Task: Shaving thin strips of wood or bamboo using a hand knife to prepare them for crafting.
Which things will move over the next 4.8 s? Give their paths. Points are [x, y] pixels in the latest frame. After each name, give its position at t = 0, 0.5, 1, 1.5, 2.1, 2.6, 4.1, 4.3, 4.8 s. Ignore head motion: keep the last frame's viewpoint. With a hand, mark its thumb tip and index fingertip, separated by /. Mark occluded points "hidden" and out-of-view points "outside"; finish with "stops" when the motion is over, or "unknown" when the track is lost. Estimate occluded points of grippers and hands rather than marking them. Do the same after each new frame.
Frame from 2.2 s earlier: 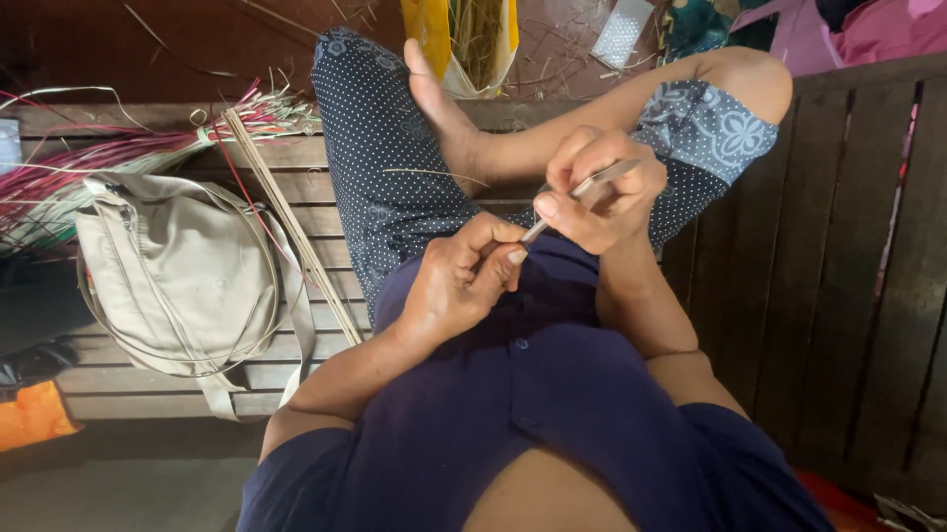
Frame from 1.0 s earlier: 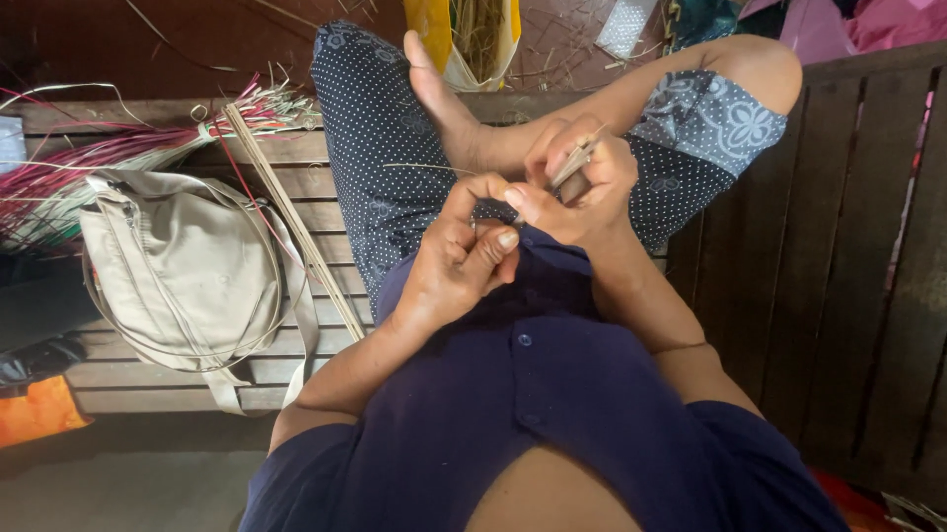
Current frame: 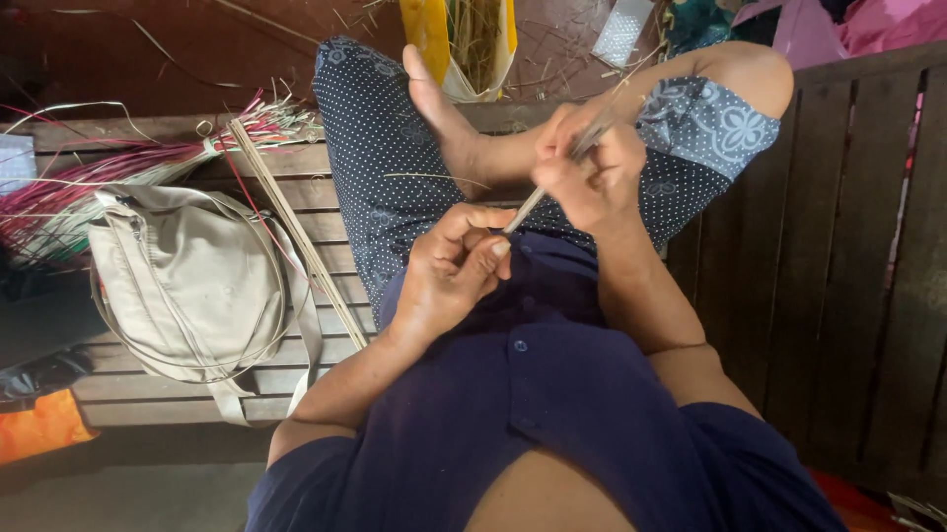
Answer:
black-handled folding knife: [589, 140] [551, 160] [541, 133] [420, 116] [449, 152] hidden outside outside [290, 89]
long thin bamboo strip: [570, 158] [557, 145] [543, 100] [422, 86] [462, 77] [481, 44] [430, 65] [381, 69] [300, 101]
thin bamboo sliver: hidden hidden [609, 45] [475, 0] [515, 14] outside hidden hidden hidden
left hand: [503, 242]/[513, 214] [496, 229]/[507, 202] [482, 224]/[480, 196] [407, 205]/[404, 188] [429, 202]/[410, 139] [442, 181]/[425, 122] outside outside outside
right hand: [535, 152]/[554, 159] [512, 173]/[525, 180] [582, 113]/[501, 148] [422, 81]/[411, 128] [463, 114]/[445, 137] [462, 114]/[445, 145] outside outside [274, 61]/[331, 107]

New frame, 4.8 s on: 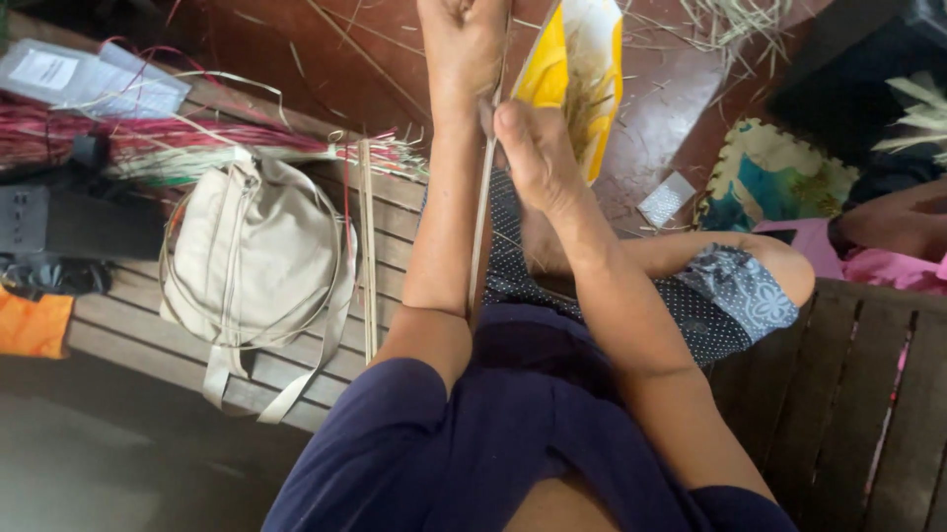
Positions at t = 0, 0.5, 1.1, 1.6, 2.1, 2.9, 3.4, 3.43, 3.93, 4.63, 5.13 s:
black-handled folding knife: [493, 130] [450, 206] [544, 154] [554, 240] [615, 285] [630, 254] [612, 252] [613, 252] [652, 247] [536, 254] [578, 212]
long thin bamboo strip: [490, 140] [457, 153] [539, 188] [535, 201] [514, 185] [542, 197] [497, 208] [497, 197] [492, 167] [484, 112] [508, 161]
thin bamboo sliver: hidden [495, 96] hidden hidden hidden hidden hidden hidden hidden [573, 204] hidden
left hand: outside/[464, 22] [476, 16]/[483, 48] [552, 19]/[545, 64] [526, 74]/[533, 85] [538, 89]/[537, 92] [589, 111]/[579, 108] [506, 136]/[515, 131] [494, 120]/[504, 114] [350, 120]/[353, 132] [467, 149]/[477, 155] [481, 189]/[489, 197]
right hand: [506, 109]/[503, 154] [460, 191]/[483, 228] [556, 123]/[538, 173] [550, 217]/[546, 220] [627, 241]/[601, 285] [648, 218]/[631, 237] [617, 228]/[617, 225] [617, 228]/[617, 224] [656, 229]/[653, 217] [531, 274]/[532, 268] unknown

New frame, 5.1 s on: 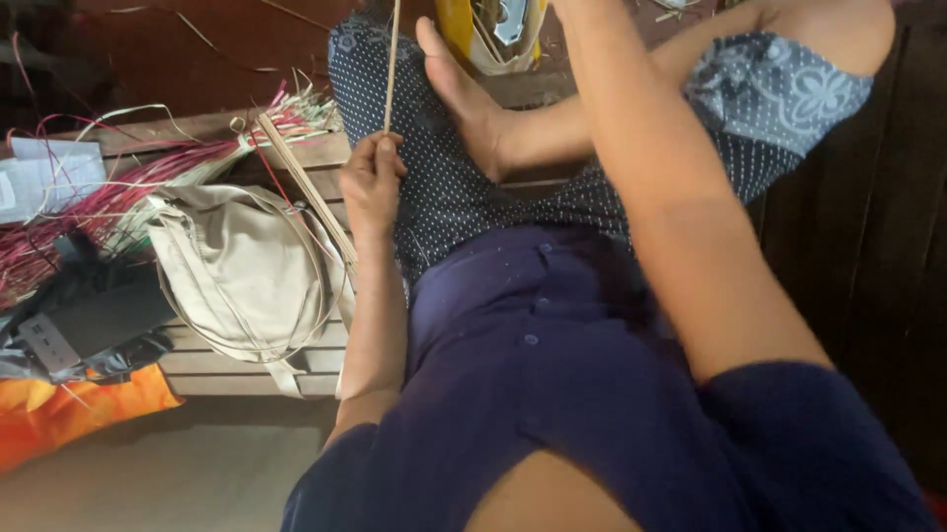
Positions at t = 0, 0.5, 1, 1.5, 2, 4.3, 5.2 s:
black-handled folding knife: [527, 85] [562, 6] outside outside hidden outside outside
long thin bamboo strip: [391, 89] [374, 69] [376, 79] [378, 80] [375, 83] [382, 66] outside
yellow tote bag of shavings: [491, 33] [491, 33] outside outside outside outside [476, 14]
left hand: [377, 141]/[395, 142] [365, 134]/[378, 129] [371, 114]/[377, 113] [372, 113]/[378, 111] [370, 113]/[377, 111] [376, 101]/[389, 104] outside

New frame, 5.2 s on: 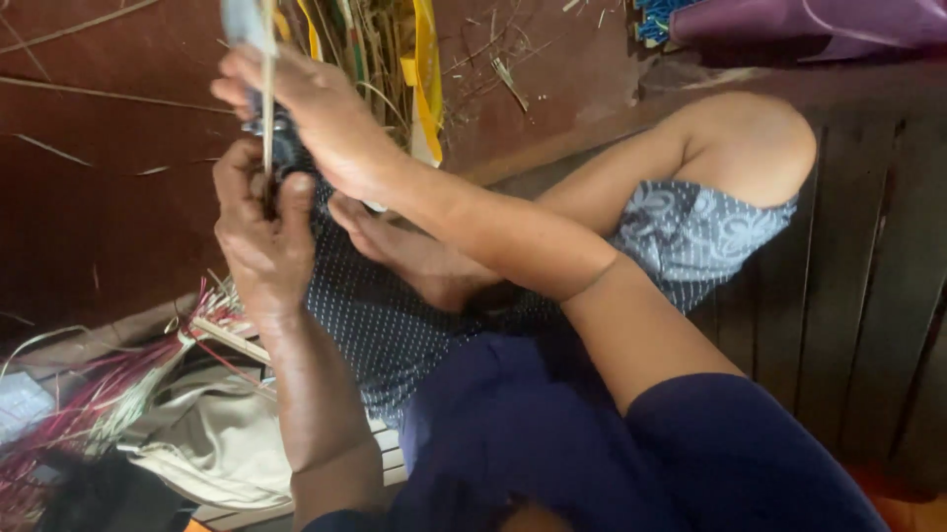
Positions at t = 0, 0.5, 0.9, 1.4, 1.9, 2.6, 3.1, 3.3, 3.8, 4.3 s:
black-handled folding knife: [263, 89] [172, 18] [175, 38] [180, 24] [182, 11] outside [153, 5] outside [177, 3] [156, 10]
long thin bamboo strip: [268, 126] outside [132, 36] [146, 28] outside outside [142, 11] [149, 12] [175, 29] [157, 33]
yellow tote bag of shavings: [363, 74] [363, 74] [363, 74] [363, 74] [363, 74] [363, 74] [363, 74] [366, 69] [409, 82] [374, 59]
handful of bamboo shavings: hidden outside [490, 2] [506, 38] outside outside [353, 17] [364, 55] hidden hidden
left hand: [294, 175]/[260, 151] [191, 71]/[181, 69] [190, 52]/[185, 87] [198, 39]/[196, 76] [193, 40]/[199, 72] [157, 39]/[169, 51] [162, 49]/[170, 53] [167, 46]/[176, 50] [187, 50]/[190, 51] [176, 57]/[174, 59]

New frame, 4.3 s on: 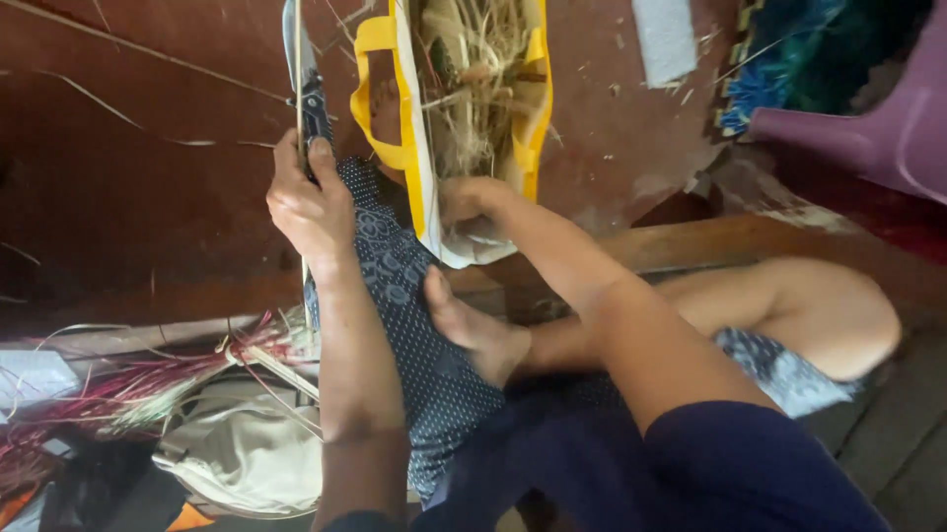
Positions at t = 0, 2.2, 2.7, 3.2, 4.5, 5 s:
black-handled folding knife: [306, 89] hidden outside [395, 510] [494, 518] outside
long thin bamboo strip: [300, 111] hidden outside [340, 516] [454, 463] [462, 460]
yellow tote bag of shavings: [466, 111] outside stops
left hand: [315, 140]/[307, 133] outside outside outside/[390, 510] [429, 497]/[432, 486] [435, 506]/[437, 497]
right hand: [441, 222]/[444, 215] outside/[502, 508] outside/[431, 517] [513, 498]/[462, 441] [464, 518]/[449, 502] outside/[418, 524]

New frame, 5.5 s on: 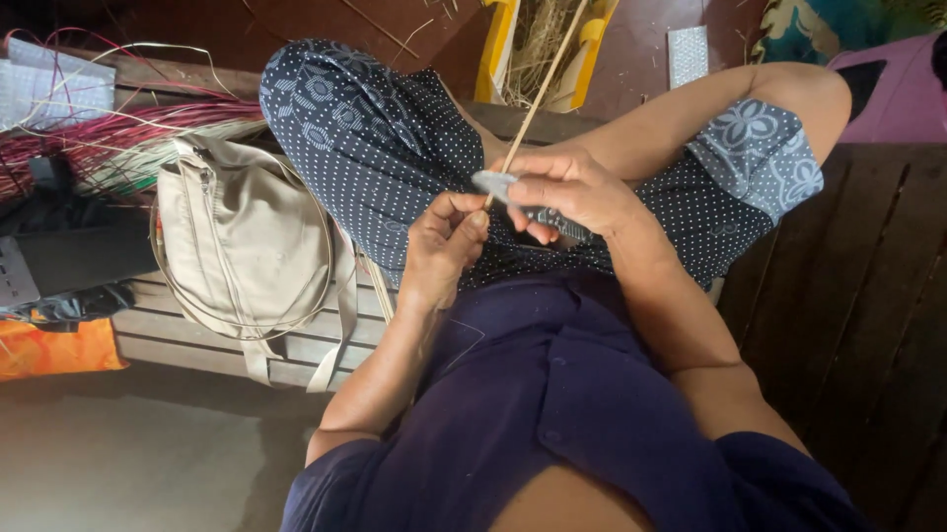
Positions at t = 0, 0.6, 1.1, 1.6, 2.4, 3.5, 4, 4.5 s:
black-handled folding knife: [528, 204] [537, 168] [524, 206] [537, 189] [571, 103] [539, 191] [533, 196] [562, 170]
long thin bamboo strip: [533, 111] [518, 122] [524, 108] [524, 126] [527, 112] [546, 82] [534, 89] [552, 124]
left hand: [483, 215]/[486, 207] [476, 230]/[479, 222] [480, 212]/[482, 203] [479, 231]/[482, 220] [478, 219]/[481, 210] [488, 184]/[499, 170] [483, 192]/[495, 176] [485, 228]/[495, 210]
right hand: [516, 196]/[484, 169] [522, 157]/[504, 155] [507, 200]/[491, 206] [519, 175]/[502, 179] [549, 79]/[535, 78] [521, 173]/[491, 164] [516, 183]/[479, 165] [549, 150]/[530, 163]

